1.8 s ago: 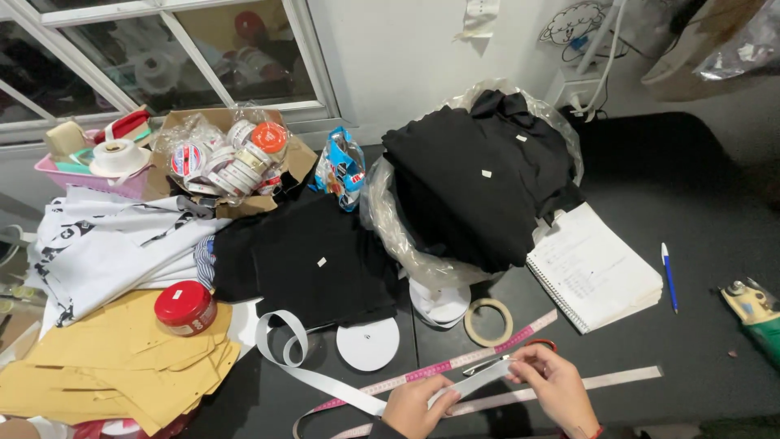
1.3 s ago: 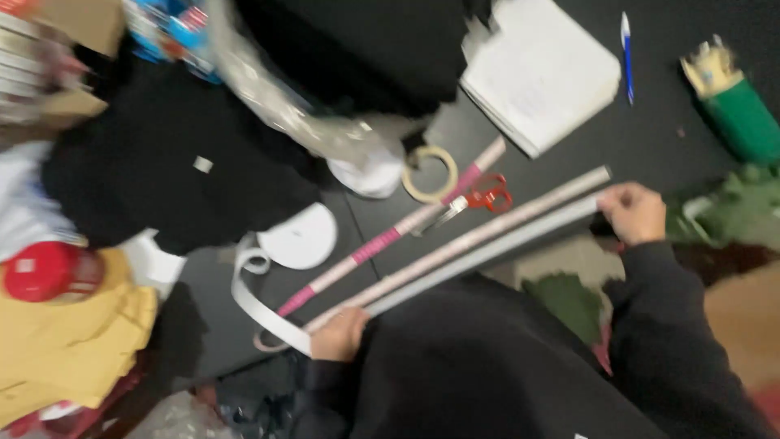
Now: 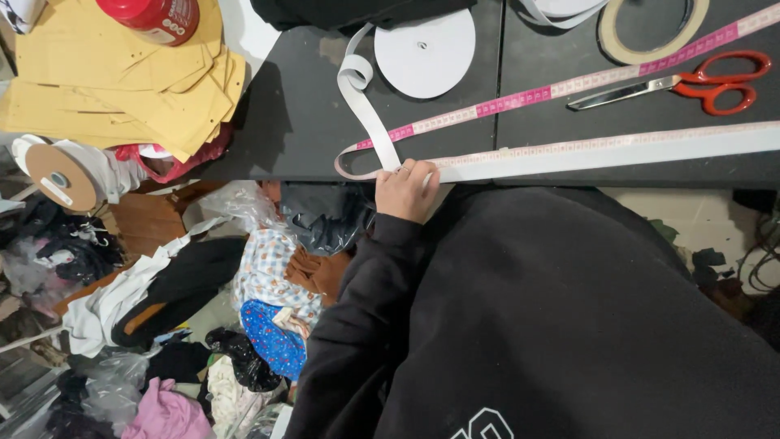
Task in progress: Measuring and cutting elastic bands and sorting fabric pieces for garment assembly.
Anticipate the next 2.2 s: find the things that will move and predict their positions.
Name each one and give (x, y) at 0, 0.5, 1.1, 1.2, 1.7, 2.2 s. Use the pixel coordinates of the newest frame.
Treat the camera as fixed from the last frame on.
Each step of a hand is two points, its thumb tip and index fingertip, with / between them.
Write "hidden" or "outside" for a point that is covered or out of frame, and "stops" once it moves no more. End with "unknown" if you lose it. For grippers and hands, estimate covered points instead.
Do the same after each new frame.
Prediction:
red-handled scissors: (682, 85) (682, 85) (630, 164) (576, 190) (452, 179) (496, 167)
white elastic strip: (634, 151) (643, 31) (597, 16) (589, 28) (573, 27) (576, 21)
left hand: (437, 173)/(431, 174) (423, 126)/(418, 121) (424, 135)/(425, 132) (425, 134)/(426, 130) (420, 137)/(397, 135) (391, 158)/(375, 156)

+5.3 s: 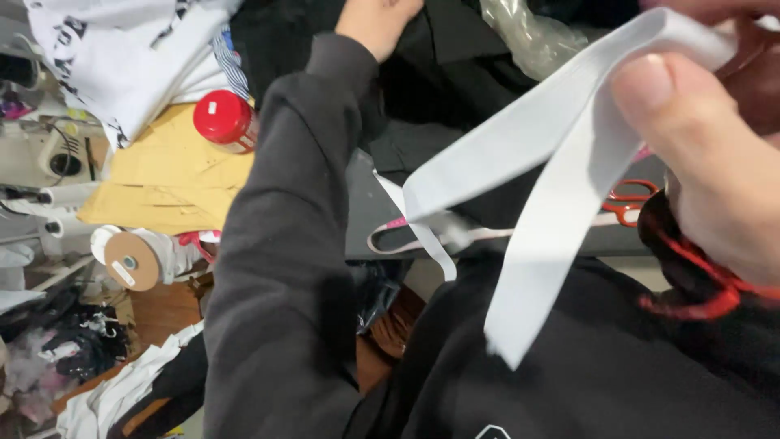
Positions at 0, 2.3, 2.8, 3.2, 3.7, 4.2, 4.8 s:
white elastic strip: hidden hidden hidden hidden (428, 209) (574, 82) (534, 170)
black fabric bundle with white label: (433, 79) outside outside outside outside outside outside
right hand: (627, 93)/(620, 70) outside outside unknown

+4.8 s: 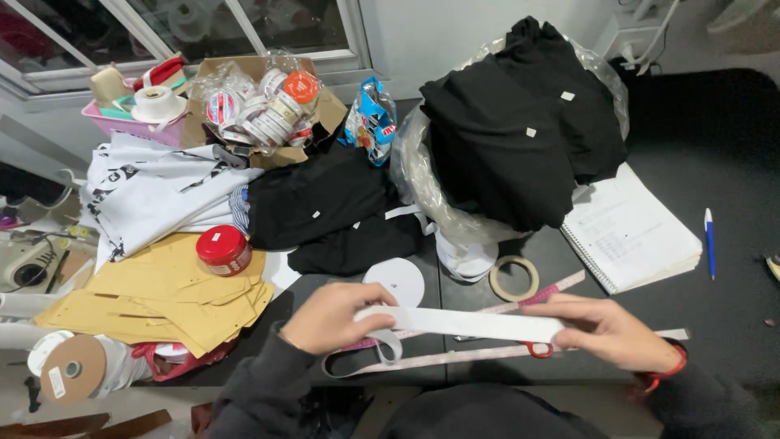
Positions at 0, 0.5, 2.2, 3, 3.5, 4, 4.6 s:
red-handled scissors: (531, 346) (531, 346) (531, 346) (545, 399) (463, 370) (487, 369) (491, 345)
white elastic strip: (463, 323) (488, 343) (567, 344) (534, 313) (528, 308) (517, 306) (517, 306)
left hand: (393, 326)/(394, 308) (346, 314)/(336, 308) (431, 348)/(429, 344) (424, 332)/(424, 331) (428, 333)/(414, 325) (402, 344)/(387, 337) (358, 221)/(359, 199)
right hand: (556, 348)/(523, 312) (652, 340)/(641, 334) (609, 352)/(599, 329) (554, 421)/(545, 402) (474, 403)/(462, 390) (489, 404)/(494, 371) (513, 346)/(501, 331)

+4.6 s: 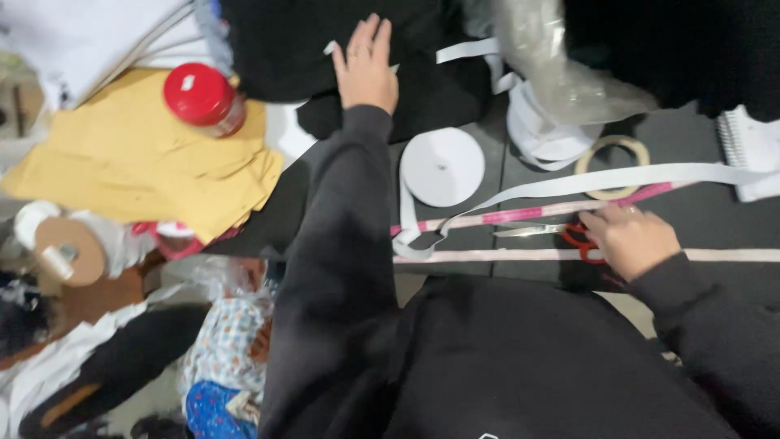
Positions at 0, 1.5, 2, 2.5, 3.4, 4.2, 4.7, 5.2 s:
red-handled scissors: (570, 232) (606, 186) stops
white elastic strip: (609, 179) hidden hidden (675, 218) hidden hidden hidden hidden
white elastic strip: hidden hidden hidden hidden hidden (567, 128) (580, 91) (550, 133)
black fabric bundle with white label: (317, 49) (536, 206) (538, 209) (506, 227) (537, 165) outside hidden outside
left hand: (386, 62)/(386, 23) (491, 157)/(483, 150) (516, 215)/(508, 177) (514, 298)/(516, 300) (480, 147)/(481, 100) (605, 57)/(610, 18) (538, 128)/(537, 93) (504, 173)/(497, 145)

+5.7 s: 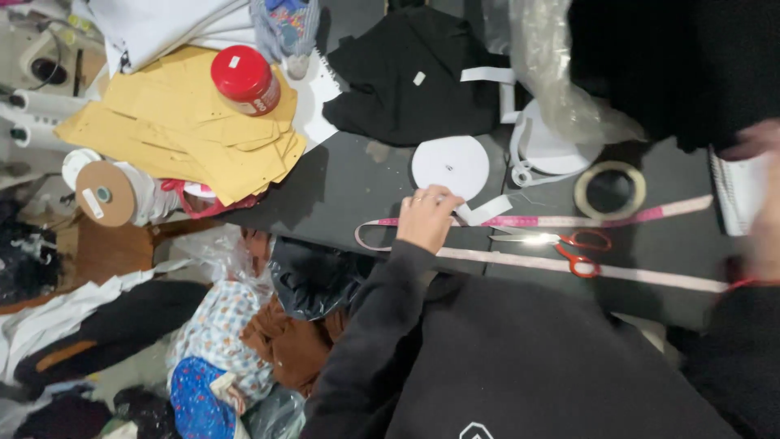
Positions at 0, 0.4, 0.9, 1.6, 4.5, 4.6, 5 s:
red-handled scissors: (562, 245) (562, 245) (562, 245) (562, 245) (562, 245) (562, 245) (596, 250)
white elastic strip: (487, 210) (469, 201) (567, 294) (594, 295) (663, 278) (674, 272) (648, 248)
left hand: (447, 211)/(452, 198) (429, 185)/(426, 183) (518, 230)/(522, 213) (558, 282)/(538, 265) (493, 258)/(490, 258) (498, 254)/(496, 254) (499, 211)/(498, 206)

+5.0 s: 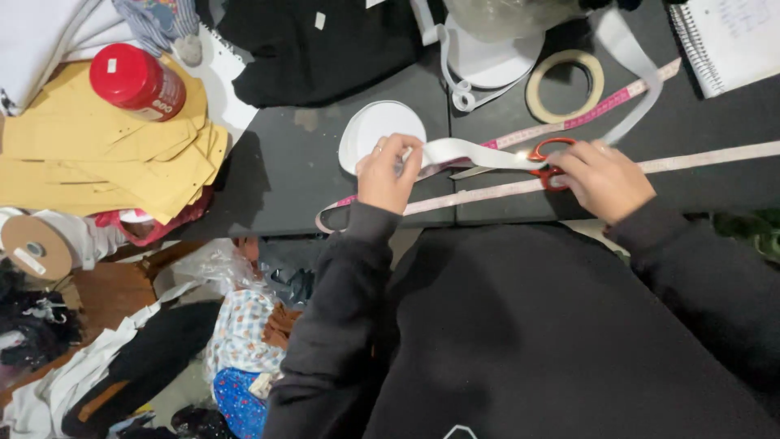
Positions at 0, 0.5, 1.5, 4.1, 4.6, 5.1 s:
red-handled scissors: (542, 165) (476, 192) (400, 215) (667, 136) stops
white elastic strip: (573, 149) (514, 160) (510, 143) hidden hidden (611, 93)
small black fabric bundle with white label: (323, 46) (323, 46) (323, 46) (482, 159) (510, 155) (505, 167)
left hand: (416, 153)/(414, 148) (384, 147)/(383, 140) (382, 149)/(375, 134) (475, 210)/(477, 182) (459, 118)/(447, 107) (463, 143)/(444, 143)
right hand: (571, 181)/(559, 162) (542, 187)/(522, 155) (474, 223)/(454, 216) unknown

